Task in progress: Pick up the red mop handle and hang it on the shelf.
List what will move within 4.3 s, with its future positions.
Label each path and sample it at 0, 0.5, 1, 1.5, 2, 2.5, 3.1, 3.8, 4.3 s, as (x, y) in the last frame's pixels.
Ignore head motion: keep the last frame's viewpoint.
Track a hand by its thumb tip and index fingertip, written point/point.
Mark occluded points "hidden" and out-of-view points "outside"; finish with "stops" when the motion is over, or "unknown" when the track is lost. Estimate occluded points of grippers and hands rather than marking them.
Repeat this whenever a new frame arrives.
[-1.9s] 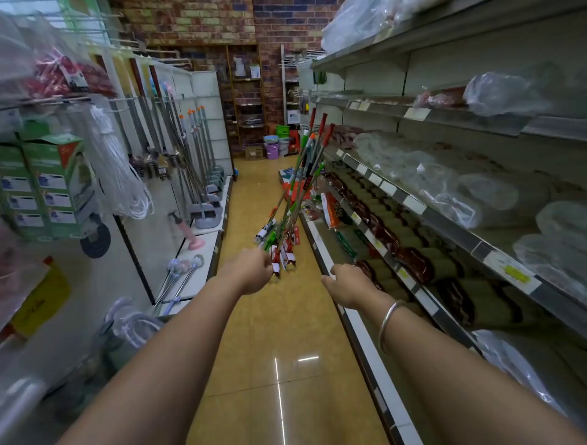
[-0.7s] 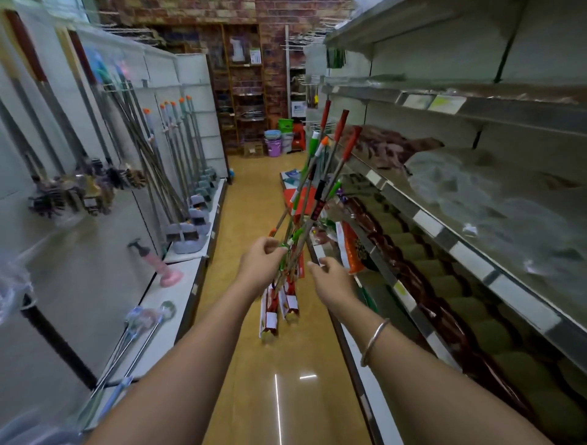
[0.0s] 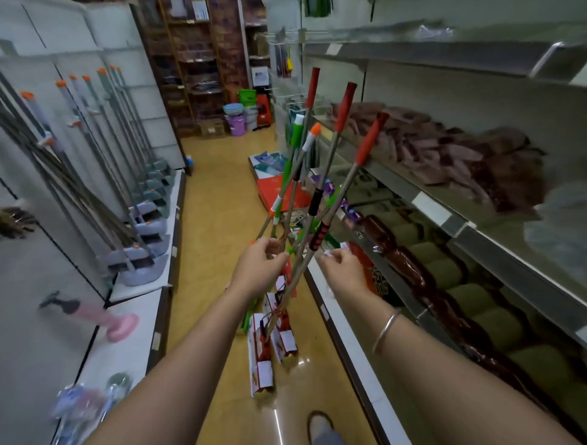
red-handled mop with black grip: (318, 237) (318, 237) (316, 243) (306, 247) (290, 243) (259, 224) (202, 202) (167, 166) (179, 136)
left hand: (286, 247)/(281, 241) (315, 202)/(310, 201) (337, 210)/(333, 201) (321, 223)/(323, 216) (307, 218)/(303, 221) (262, 195)/(256, 191) (198, 159)/(186, 158) (161, 128)/(153, 129) (175, 106)/(172, 107)
right hand: (322, 252)/(324, 251) (337, 198)/(342, 201) (340, 188)/(347, 192) (328, 179)/(333, 178) (300, 175)/(305, 177) (240, 144)/(251, 148) (170, 117)/(188, 128) (132, 91)/(146, 104) (155, 76)/(162, 83)

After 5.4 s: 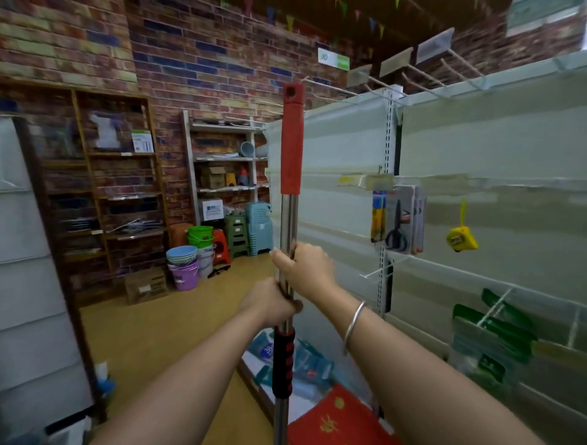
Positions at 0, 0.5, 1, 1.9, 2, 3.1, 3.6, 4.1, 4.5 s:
red-handled mop with black grip: (283, 363) (284, 273) (293, 245) (304, 221) (305, 220) (318, 216) (333, 214) (344, 211) (344, 211)
left hand: (296, 304)/(285, 307) (297, 246)/(291, 245) (303, 220)/(303, 220) (313, 195)/(307, 196) (314, 193)/(308, 195) (327, 191)/(323, 191) (341, 189)/(340, 191) (354, 187)/(349, 190) (354, 186)/(346, 191)
right hand: (272, 249)/(287, 269) (282, 209)/(289, 220) (288, 188)/(292, 198) (301, 162)/(304, 174) (302, 160)/(306, 171) (315, 159)/(319, 170) (330, 160)/(333, 170) (339, 161)/(343, 171) (339, 161)/(345, 171)

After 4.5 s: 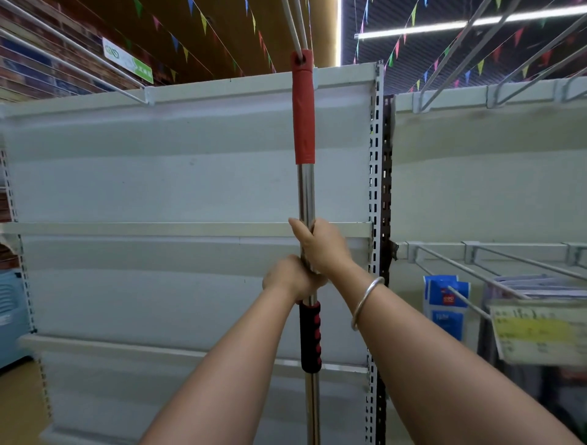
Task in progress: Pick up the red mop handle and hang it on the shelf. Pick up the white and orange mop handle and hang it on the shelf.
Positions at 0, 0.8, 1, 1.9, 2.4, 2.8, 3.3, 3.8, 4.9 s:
red-handled mop with black grip: (311, 337) (310, 356) stops
left hand: (321, 272)/(305, 285) (292, 362)/(286, 381) outside outside unknown
right hand: (289, 218)/(306, 240) (321, 356)/(320, 362) outside outside unknown

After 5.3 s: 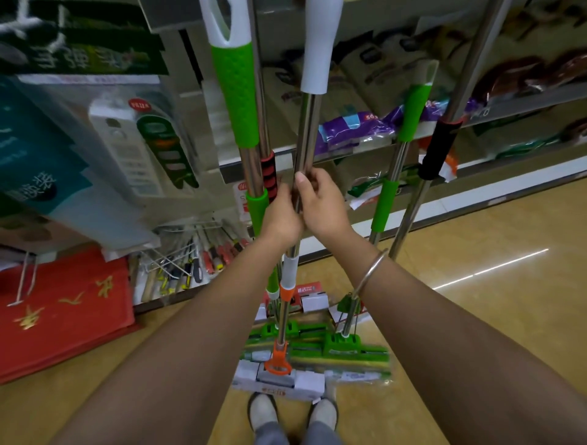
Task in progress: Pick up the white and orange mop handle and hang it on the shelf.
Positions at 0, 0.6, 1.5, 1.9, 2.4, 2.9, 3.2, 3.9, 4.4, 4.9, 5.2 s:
white and orange-handled mop: (289, 274) (274, 315) outside outside hidden hidden hidden hidden hidden hidden hidden
left hand: (305, 195)/(304, 192) (280, 265)/(269, 253) outside unknown
right hand: (299, 172)/(296, 173) (263, 222)/(266, 222) unknown

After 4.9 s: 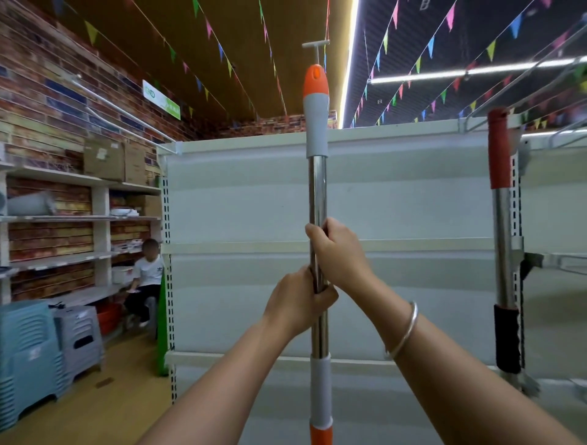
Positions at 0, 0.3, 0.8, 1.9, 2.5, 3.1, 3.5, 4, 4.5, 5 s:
white and orange-handled mop: (321, 393) (328, 381) (332, 376) (331, 372) (330, 370) (330, 363) (335, 365) (332, 365) (334, 365) (333, 359)
left hand: (329, 286)/(321, 291) (333, 275)/(324, 281) (337, 270)/(329, 276) (339, 262)/(325, 273) (332, 271)/(325, 278) (335, 266)/(327, 272) (340, 265)/(332, 272) (337, 269)/(331, 276) (337, 273)/(331, 278) (335, 274)/(328, 279)
right hand: (307, 224)/(315, 243) (309, 213)/(316, 233) (316, 205)/(326, 225) (308, 209)/(318, 228) (307, 212)/(316, 231) (309, 206)/(318, 225) (315, 203)/(325, 224) (310, 207)/(322, 228) (312, 213)/(322, 233) (311, 215)/(322, 234)

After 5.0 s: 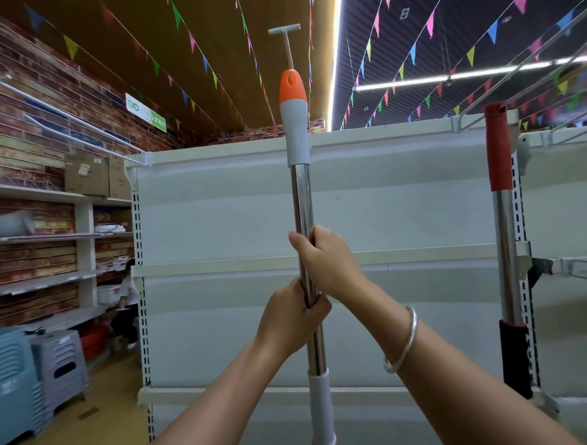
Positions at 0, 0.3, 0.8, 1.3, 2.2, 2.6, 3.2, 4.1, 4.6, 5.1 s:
white and orange-handled mop: (321, 407) (321, 405) (323, 407) (323, 405) (327, 409) (327, 411) (326, 418) (326, 413) (328, 396) (322, 361)
left hand: (321, 297)/(313, 304) (322, 296)/(314, 303) (324, 297)/(317, 304) (325, 297)/(316, 307) (325, 296)/(316, 308) (326, 302)/(316, 312) (325, 304)/(314, 317) (327, 293)/(341, 298) (324, 294)/(323, 300) (321, 285)/(319, 289)
right hand: (289, 230)/(304, 252) (289, 230)/(302, 251) (291, 227)/(309, 251) (290, 227)/(305, 251) (290, 222)/(307, 249) (291, 230)/(308, 254) (287, 229)/(304, 256) (290, 224)/(307, 248) (298, 234)/(310, 255) (300, 236)/(311, 253)

